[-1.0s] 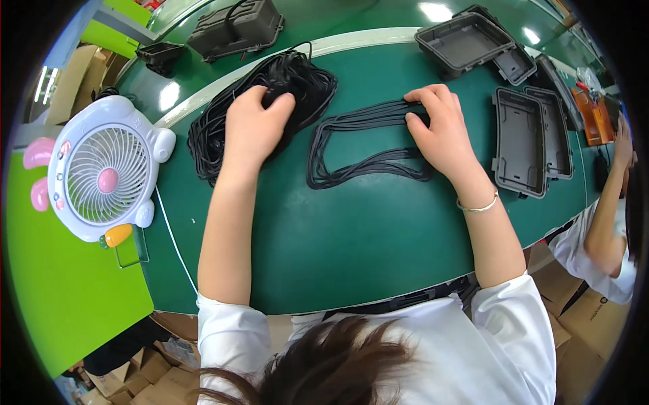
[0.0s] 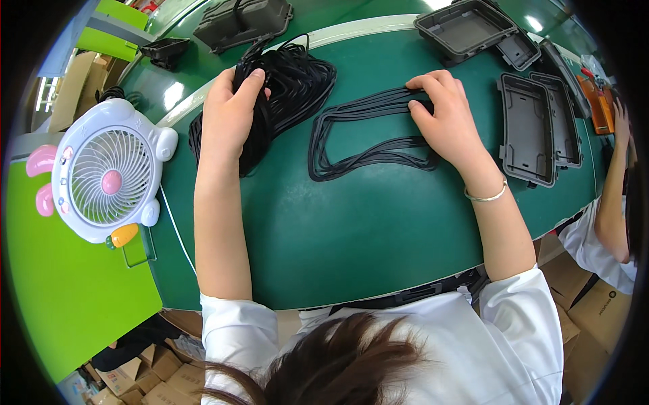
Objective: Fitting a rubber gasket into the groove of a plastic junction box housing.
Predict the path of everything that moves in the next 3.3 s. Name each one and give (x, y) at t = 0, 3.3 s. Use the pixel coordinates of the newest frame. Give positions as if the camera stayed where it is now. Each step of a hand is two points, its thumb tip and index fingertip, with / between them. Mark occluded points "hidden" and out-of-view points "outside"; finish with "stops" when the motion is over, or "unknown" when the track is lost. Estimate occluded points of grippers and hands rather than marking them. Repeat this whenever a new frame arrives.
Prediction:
left hand: (259, 70)/(261, 76) (278, 83)/(262, 76)

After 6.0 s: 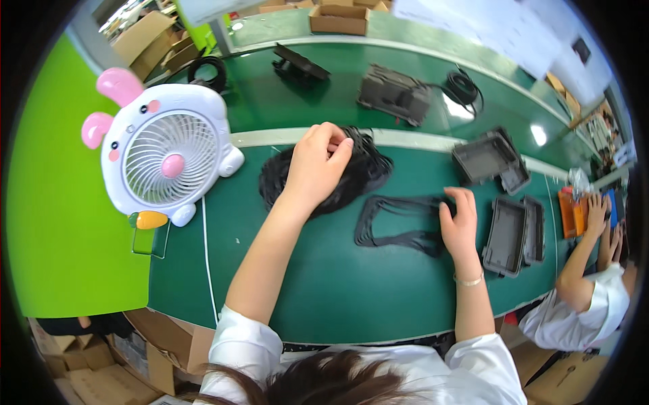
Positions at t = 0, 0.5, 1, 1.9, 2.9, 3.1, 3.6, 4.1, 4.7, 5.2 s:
dark grey plastic junction box housing: (300, 67) (300, 67) (338, 67) (380, 293) (400, 299) stops
single black rubber gasket loop: hidden hidden hidden hidden hidden hidden hidden hidden (480, 269) (386, 293)
left hand: (349, 142)/(341, 142) (68, 357)/(79, 337) outside unknown
right hand: (446, 206)/(447, 193) (350, 79)/(357, 65) (354, 78)/(359, 77) (385, 329)/(388, 294) (454, 226)/(455, 221) (450, 220)/(455, 221) (444, 224)/(451, 216) (443, 238)/(448, 223) (500, 239)/(497, 235) (444, 283)/(450, 272)

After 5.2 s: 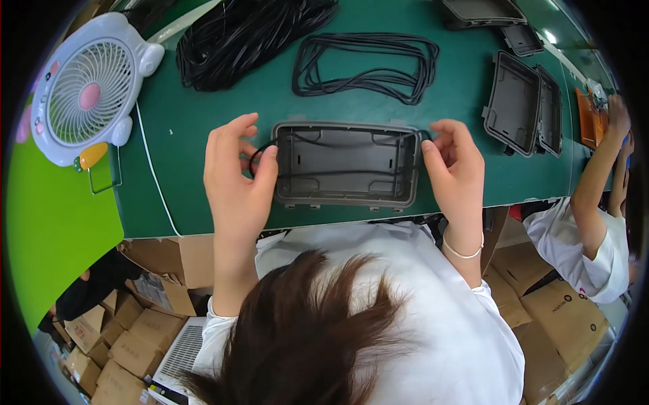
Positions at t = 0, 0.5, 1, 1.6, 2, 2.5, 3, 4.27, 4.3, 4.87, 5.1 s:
dark grey plastic junction box housing: (345, 164) (345, 164) (345, 164) (346, 163) (357, 173) (364, 176) (369, 176) stops
single black rubber gasket loop: (340, 157) (346, 158) (345, 162) (347, 161) (357, 173) (364, 176) (369, 176) stops
left hand: (270, 151)/(256, 118) (273, 175)/(263, 185) (280, 197)/(271, 210) (280, 186)/(270, 210) (295, 210)/(283, 217) (302, 186)/(294, 166) (304, 185)/(288, 184) (299, 186)/(279, 200) (299, 187)/(280, 200) (292, 183)/(286, 187) (307, 187)/(298, 181)
right hand: (426, 146)/(433, 131) (427, 135)/(430, 132) (419, 131)/(414, 127) (419, 130)/(410, 128) (424, 130)/(428, 116) (443, 159)/(430, 122) (442, 163)/(447, 153) (439, 157)/(436, 154) (439, 154)/(433, 151) (432, 119)/(417, 117) unknown

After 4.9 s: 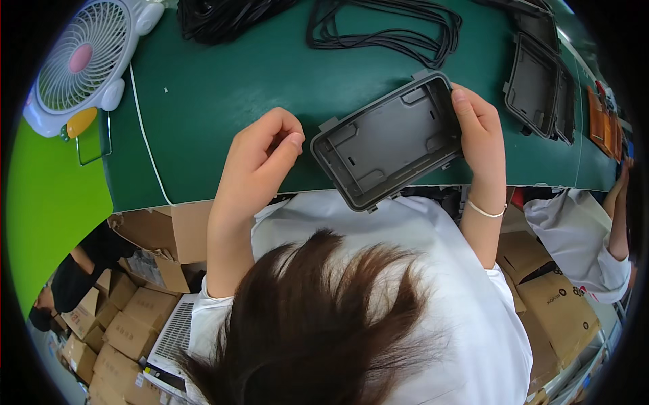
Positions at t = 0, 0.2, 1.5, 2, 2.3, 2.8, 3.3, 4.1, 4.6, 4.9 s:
dark grey plastic junction box housing: (388, 141) (391, 141) (388, 135) (372, 143) (374, 141) (373, 139) (378, 142) (375, 141) (375, 139) (374, 135)
single black rubber gasket loop: (388, 141) (391, 141) (388, 135) (372, 143) (374, 141) (373, 139) (378, 142) (375, 141) (375, 139) (374, 135)
left hand: (302, 143)/(294, 148) (318, 147)/(309, 141) (326, 151)/(312, 130) (314, 93)/(326, 121) (324, 88)/(313, 115) (326, 84)/(314, 110) (330, 84)/(316, 111) (340, 101)/(342, 129) (334, 112)/(325, 150) (338, 129)/(328, 167)

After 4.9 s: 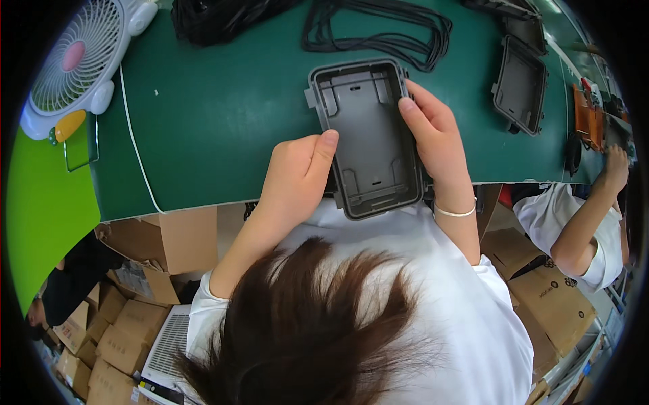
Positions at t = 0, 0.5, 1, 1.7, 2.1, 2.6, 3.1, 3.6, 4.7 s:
dark grey plastic junction box housing: (367, 137) (364, 131) (363, 124) (367, 125) (367, 122) (365, 118) (362, 117) (371, 120) (489, 124)
single black rubber gasket loop: (367, 137) (363, 129) (360, 120) (363, 119) (364, 115) (362, 112) (358, 118) (363, 121) hidden
left hand: (332, 130)/(322, 169) (337, 144)/(320, 175) (342, 159)/(322, 184) (348, 169)/(318, 185) (345, 167)/(319, 182) (356, 184)/(325, 179) (354, 173)/(342, 113) (370, 96)/(347, 32) (296, 53)/(307, 21)
right hand: (403, 98)/(385, 79) (411, 92)/(392, 75) (404, 127)/(397, 129) (423, 144)/(404, 153) (435, 141)/(417, 120) (383, 170)/(398, 133) (386, 157)/(409, 99) (387, 151)/(400, 99) (495, 161)/(505, 129)

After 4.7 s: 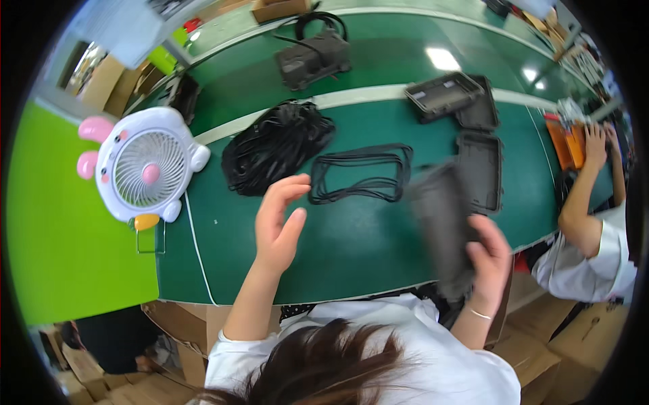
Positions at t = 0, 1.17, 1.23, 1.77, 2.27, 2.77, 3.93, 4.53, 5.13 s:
dark grey plastic junction box housing: (444, 228) (523, 197) stops
left hand: (302, 213)/(306, 189) (345, 215)/(343, 213) (344, 216)/(342, 213) unknown
right hand: (469, 250)/(471, 221) (459, 173)/(459, 165) (445, 172)/(444, 166) (422, 173)/(419, 168) (419, 175)/(416, 172) unknown

